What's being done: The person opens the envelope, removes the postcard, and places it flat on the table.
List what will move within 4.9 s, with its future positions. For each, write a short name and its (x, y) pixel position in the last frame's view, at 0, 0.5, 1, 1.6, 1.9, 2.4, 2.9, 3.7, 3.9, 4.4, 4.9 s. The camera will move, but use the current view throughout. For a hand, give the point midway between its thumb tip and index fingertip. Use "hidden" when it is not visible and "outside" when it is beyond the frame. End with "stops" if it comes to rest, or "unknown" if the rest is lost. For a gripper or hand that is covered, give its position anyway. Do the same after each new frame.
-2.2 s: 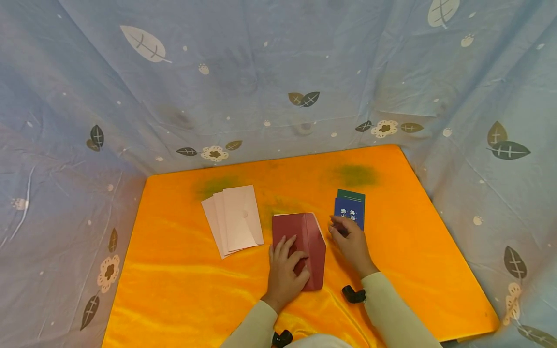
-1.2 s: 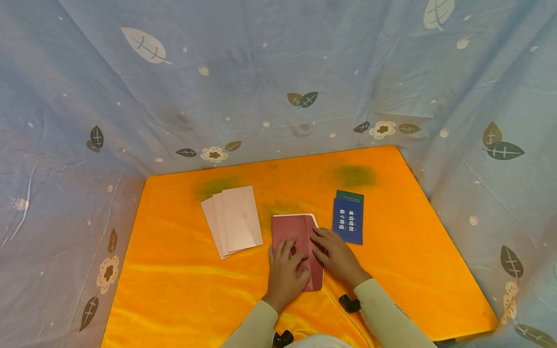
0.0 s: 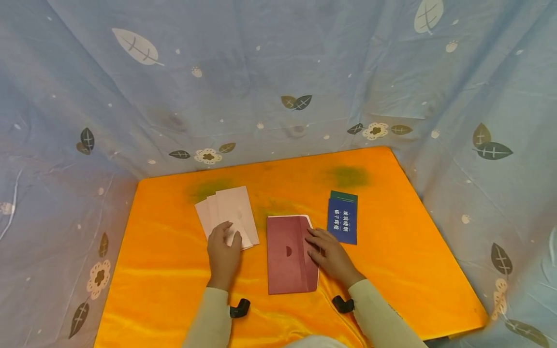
left hand: (236, 229) (228, 227) (228, 229) (225, 230) (223, 230) (215, 229) (205, 222) (212, 226) (208, 221) (217, 220) (225, 220)

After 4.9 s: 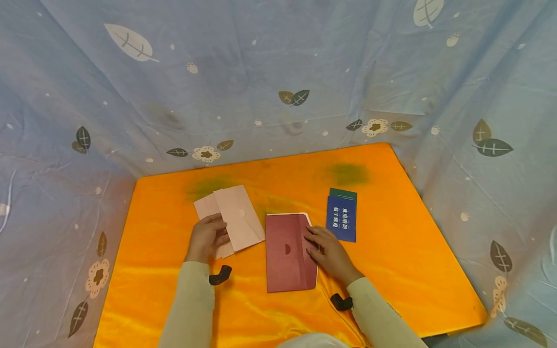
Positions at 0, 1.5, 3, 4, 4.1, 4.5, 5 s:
pale pink envelope: (239, 218) (266, 229) (286, 251) stops
left hand: (224, 219) (248, 229) (267, 241) (283, 262) (284, 261) unknown

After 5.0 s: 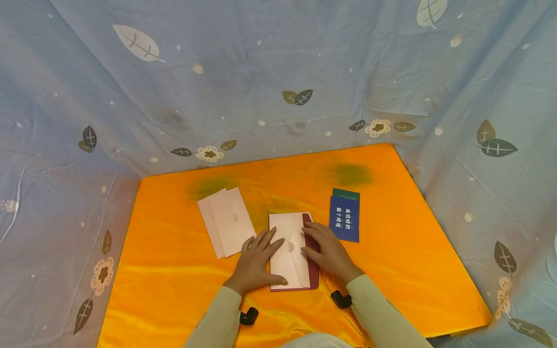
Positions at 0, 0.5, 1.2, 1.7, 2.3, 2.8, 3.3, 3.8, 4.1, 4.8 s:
right hand: (304, 242) (295, 253) (295, 254) (295, 254) (295, 254) (296, 254) (301, 257) (308, 257) (317, 256) (317, 257)

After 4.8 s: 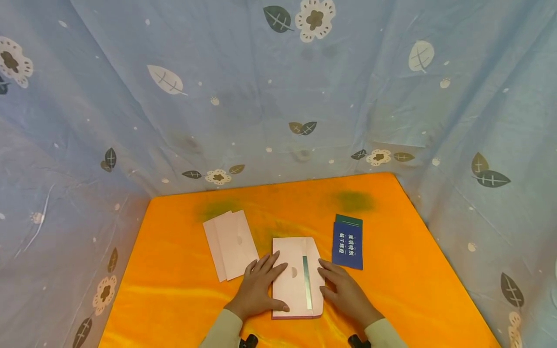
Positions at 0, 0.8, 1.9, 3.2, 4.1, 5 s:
left hand: (289, 286) (294, 273) (300, 272) stops
right hand: (320, 280) (321, 279) (321, 278) (322, 265) (317, 259) (306, 266)

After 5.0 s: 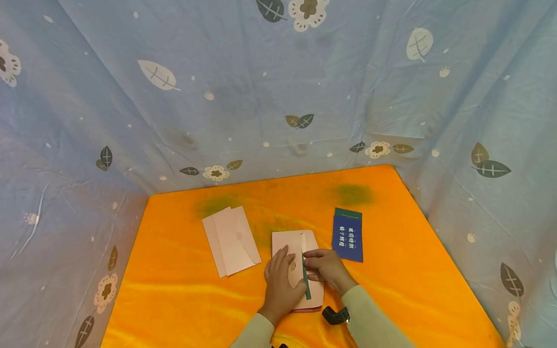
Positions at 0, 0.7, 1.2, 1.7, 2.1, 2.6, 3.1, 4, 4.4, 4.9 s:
dark green postcard with white text: (305, 274) (306, 273) (307, 270) (309, 263) (312, 260) (316, 256) (321, 248) (333, 244) (337, 242) (343, 241)
right hand: (305, 260) (305, 264) (310, 260) (319, 253) (323, 249) (332, 243) (339, 237) (351, 234) (356, 235) (362, 234)

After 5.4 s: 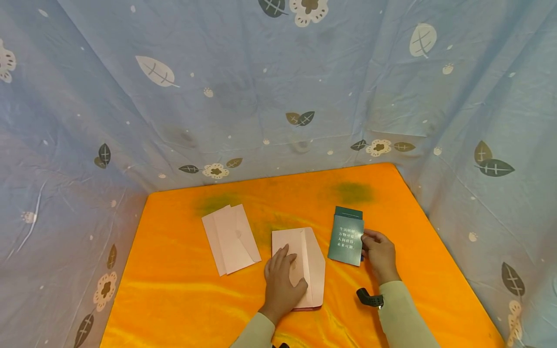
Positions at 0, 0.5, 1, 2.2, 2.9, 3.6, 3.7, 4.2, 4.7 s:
left hand: (301, 270) (300, 269) (300, 269) (301, 269) (303, 271) (271, 241) (261, 236) (238, 235) (206, 232)
right hand: (366, 234) (369, 234) (362, 235) (313, 263) stops

